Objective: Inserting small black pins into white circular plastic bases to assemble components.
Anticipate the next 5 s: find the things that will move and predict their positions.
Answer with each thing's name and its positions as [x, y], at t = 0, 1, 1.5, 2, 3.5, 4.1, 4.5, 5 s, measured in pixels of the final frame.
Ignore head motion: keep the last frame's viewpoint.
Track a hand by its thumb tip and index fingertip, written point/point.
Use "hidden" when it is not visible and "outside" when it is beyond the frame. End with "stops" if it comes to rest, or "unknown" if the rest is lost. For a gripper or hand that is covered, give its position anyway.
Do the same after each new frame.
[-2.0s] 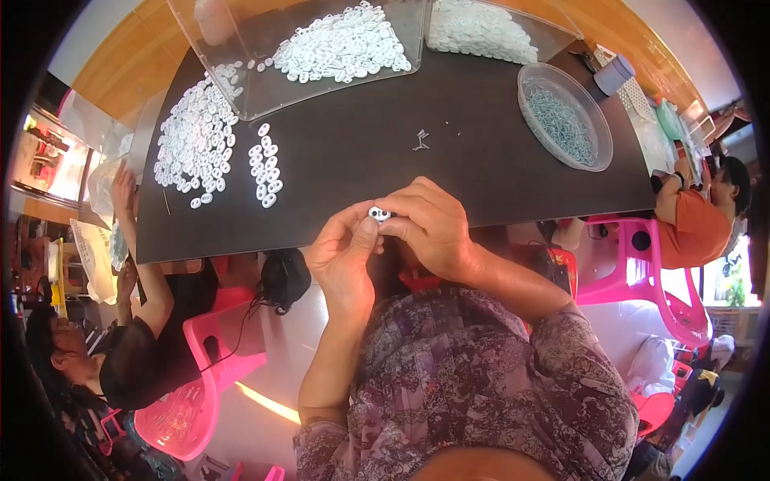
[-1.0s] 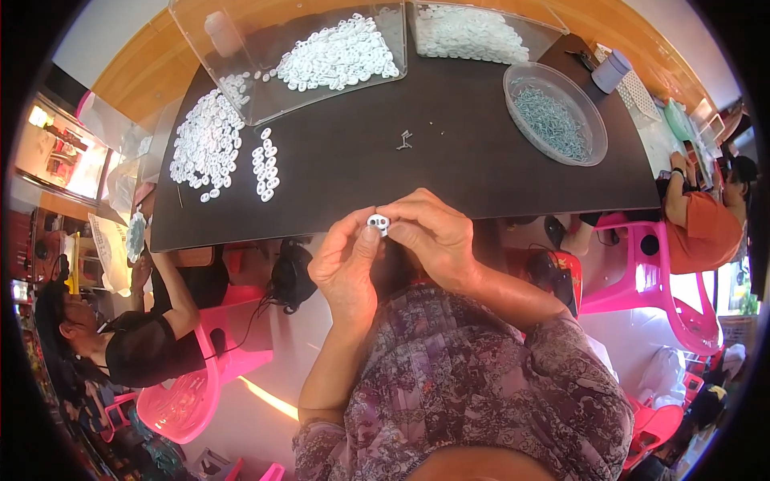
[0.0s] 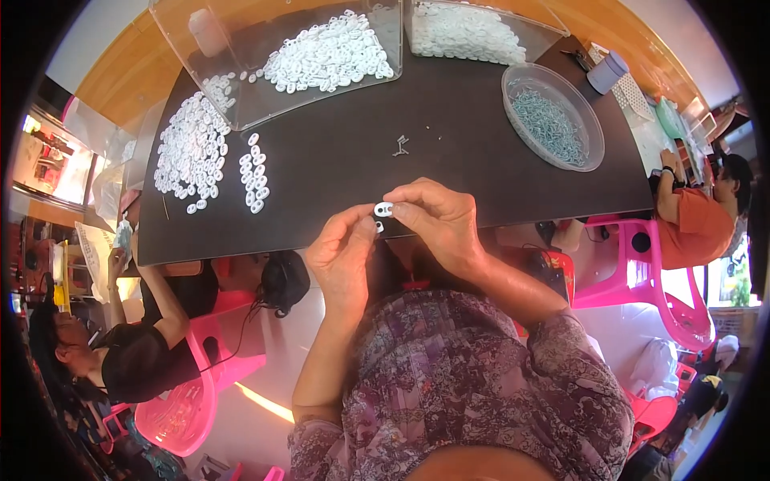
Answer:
white oval two-hole plastic shell: [384, 209] [380, 180] [372, 186] [372, 183] [371, 188] [365, 179] [367, 179] [361, 181]
small white plastic insert: [379, 226] [369, 202] [375, 204] hidden hidden hidden [366, 197] [362, 196]
left hand: [369, 219]/[369, 206] [364, 188]/[365, 180] [371, 190]/[371, 177] [366, 185]/[371, 179] [372, 187]/[372, 182] [362, 184]/[364, 180] [364, 182]/[366, 178] [358, 182]/[362, 175]
right hand: [397, 206]/[392, 198] [394, 172]/[388, 172] [385, 177]/[379, 182] [416, 172]/[410, 175] [402, 192]/[399, 183] [422, 162]/[422, 157] [413, 157]/[413, 154] [414, 157]/[414, 154]

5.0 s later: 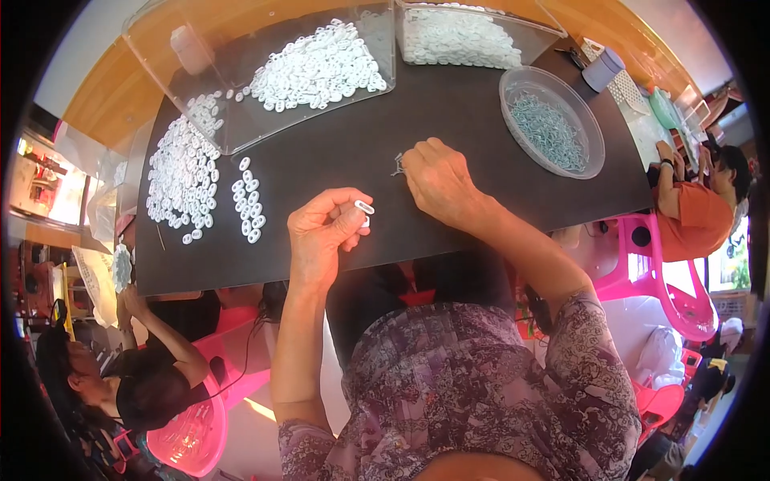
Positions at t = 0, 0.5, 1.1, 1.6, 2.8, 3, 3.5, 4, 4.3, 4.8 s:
white oval two-hole plastic shell: [363, 207] [332, 266] [260, 320] [264, 316] [323, 275] [323, 278] stops
small white plastic insert: [366, 222] [335, 283] [268, 333] [272, 329] [329, 291] stops
thin wooden toothpick: [161, 237] [161, 237] [168, 242] [175, 247] [336, 285] [336, 287] [333, 293] [337, 286] stops
left hand: [361, 208]/[365, 200] [324, 271]/[331, 265] [260, 323]/[260, 316] [260, 321]/[264, 312] [321, 276]/[320, 266] stops
right hand: [416, 174]/[416, 171] [296, 199]/[295, 199] [167, 237]/[170, 236] [188, 241]/[190, 235] [360, 278]/[349, 277] [360, 280]/[348, 279] [354, 285]/[345, 283] [353, 280]/[346, 278] [355, 282]/[348, 281] [358, 284]/[351, 283]

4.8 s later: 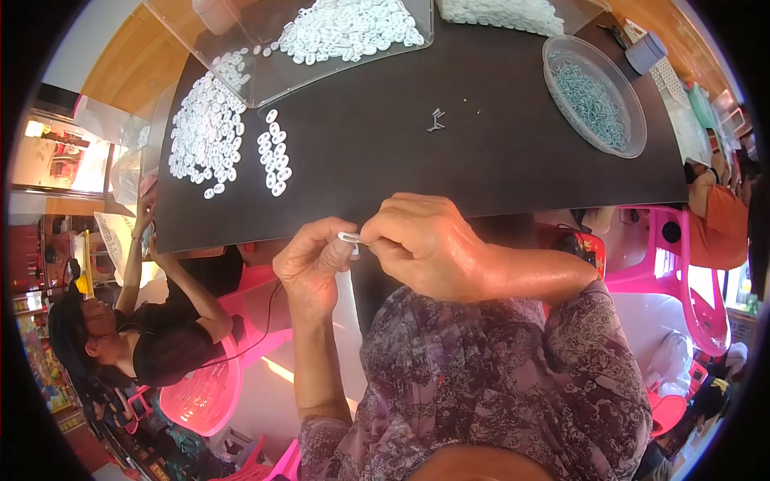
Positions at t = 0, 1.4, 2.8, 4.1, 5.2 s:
white oval two-hole plastic shell: [348, 237] [346, 237] [346, 246] [343, 230] [351, 198]
small white plastic insert: [355, 251] [354, 253] [354, 260] [354, 246] [360, 220]
thin wooden toothpick: [363, 243] [359, 244] [356, 251] [351, 234] [358, 202]
left hand: [347, 236]/[346, 226] [346, 239]/[346, 228] [348, 247]/[347, 236] [343, 233]/[347, 221] [349, 200]/[352, 198]
right hand: [384, 240]/[375, 239] [381, 245]/[370, 243] [384, 252]/[371, 249] [370, 239]/[361, 227] [386, 204]/[371, 189]

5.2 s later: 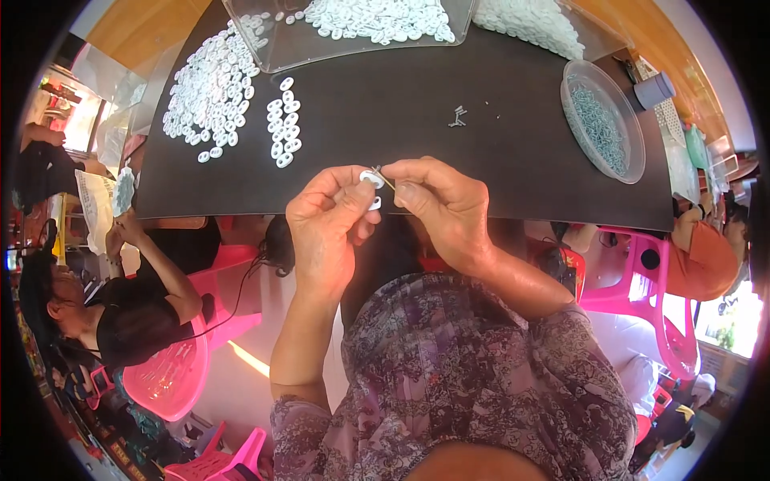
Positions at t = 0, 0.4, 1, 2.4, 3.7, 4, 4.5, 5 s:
white oval two-hole plastic shell: [372, 178] [362, 174] [333, 204] [379, 160] [393, 126] stops
small white plastic insert: [375, 203] [372, 200] [345, 227] [384, 183] [371, 178] [373, 184] [378, 191] [374, 192]
thin wooden toothpick: [387, 182] [380, 178] hidden [211, 145] stops
small dark metal spring pin: [375, 170] [368, 168] [342, 197] hidden [387, 183] [386, 186] [387, 191] [383, 192]
left hand: [367, 180]/[369, 180] [368, 174]/[366, 177] [337, 203]/[335, 206] [384, 160]/[379, 162] [374, 178]/[372, 167] [372, 185]/[373, 171] [378, 195]/[375, 176] [370, 198]/[371, 180]
right hand: [404, 191]/[392, 173] [401, 188]/[390, 176] [298, 136]/[294, 124] [408, 138]/[406, 143] [398, 192]/[396, 189] [398, 190]/[396, 187] [397, 191]/[394, 190] [395, 193]/[392, 192]

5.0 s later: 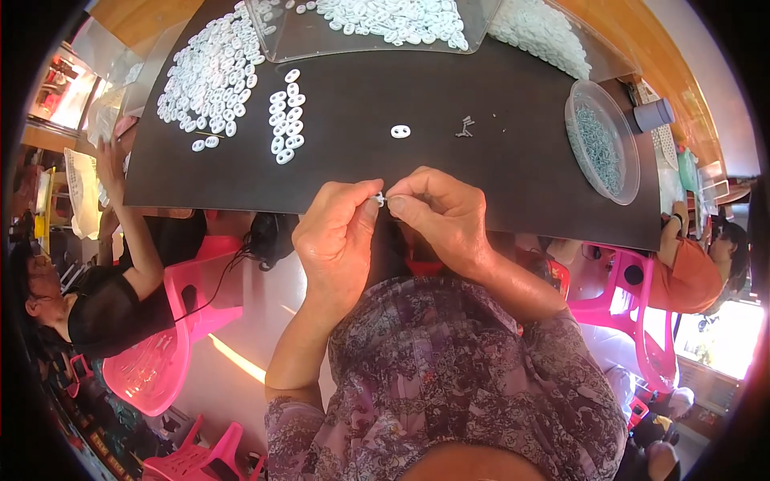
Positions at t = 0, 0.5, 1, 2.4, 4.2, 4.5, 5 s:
white oval two-hole plastic shell: [401, 131] [401, 131] [401, 131] [397, 174] [384, 182] [382, 182] [374, 187]
small white plastic insert: [379, 198] [378, 195] [377, 193] [375, 191] [362, 200] stops
small dark metal spring pin: [386, 198] hidden hidden [384, 183] [371, 192] stops
left hand: [374, 203]/[377, 186] [376, 201]/[382, 188] [374, 195]/[378, 180] [372, 194]/[373, 176] [360, 200]/[360, 186] stops
right hand: [398, 200]/[395, 199] [390, 206]/[392, 208] [391, 192]/[391, 195] [405, 170]/[400, 162] [388, 181]/[380, 172] [388, 178]/[382, 171] [384, 185]/[380, 181]

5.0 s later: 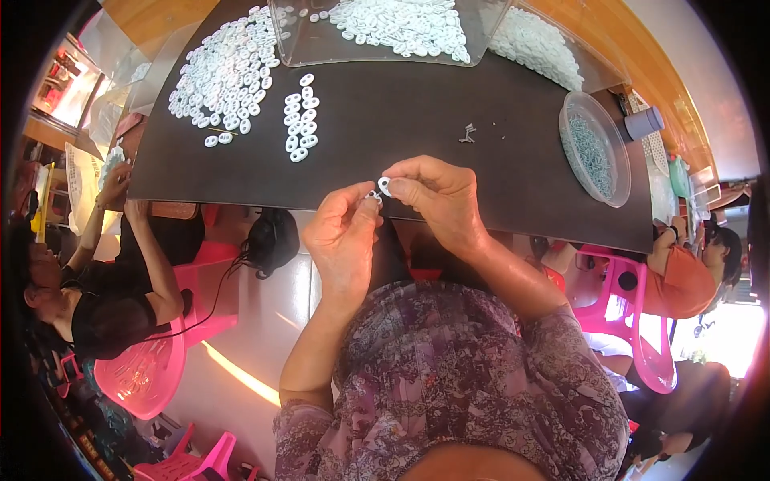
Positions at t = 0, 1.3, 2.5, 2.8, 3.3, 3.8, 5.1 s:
white oval two-hole plastic shell: [385, 186] [402, 185] [416, 197] [413, 201] [407, 205] [404, 203] [428, 218]
small white plastic insert: [374, 198] [401, 197] [414, 210] [411, 211] [406, 214] [403, 214] [426, 227]
left hand: [373, 199]/[373, 186] [389, 188]/[390, 175] [407, 208]/[406, 183] [403, 210]/[401, 185] [396, 210]/[395, 192] [385, 207]/[390, 193] [408, 226]/[413, 215]
right hand: [395, 184]/[390, 181] [410, 201]/[408, 177] [418, 213]/[423, 188] [410, 218]/[414, 189] [406, 218]/[414, 192] [400, 218]/[411, 192] [418, 224]/[433, 207]

